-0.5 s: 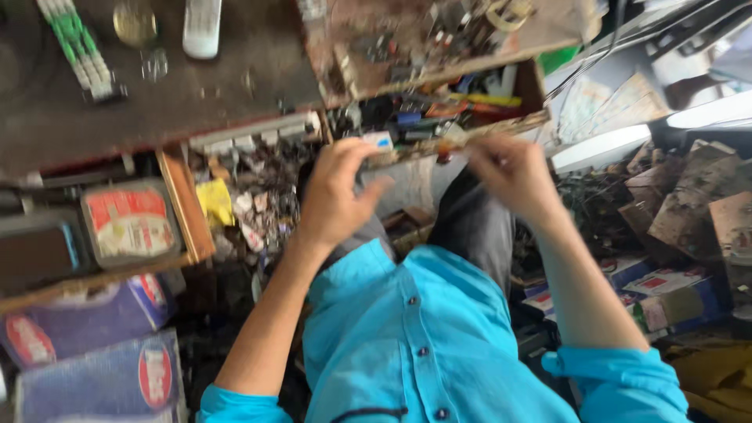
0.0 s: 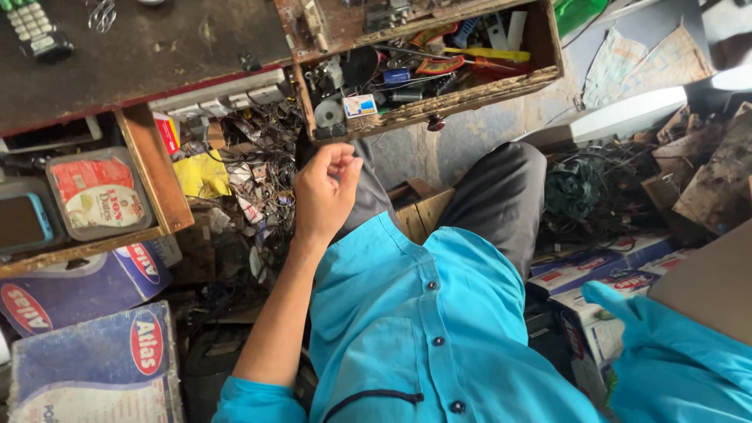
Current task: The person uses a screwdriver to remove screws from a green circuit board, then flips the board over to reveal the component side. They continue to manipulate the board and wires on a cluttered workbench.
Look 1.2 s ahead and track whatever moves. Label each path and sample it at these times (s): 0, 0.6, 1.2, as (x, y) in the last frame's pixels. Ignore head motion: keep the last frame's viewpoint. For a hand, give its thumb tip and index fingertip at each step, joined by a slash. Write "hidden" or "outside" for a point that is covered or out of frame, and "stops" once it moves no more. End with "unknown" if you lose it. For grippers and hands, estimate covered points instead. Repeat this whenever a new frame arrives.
left hand: (357, 160)/(349, 149) (351, 80)/(343, 69) (377, 12)/(379, 4)
right hand: (635, 24)/(645, 2) (428, 72)/(421, 77) (408, 53)/(402, 74)

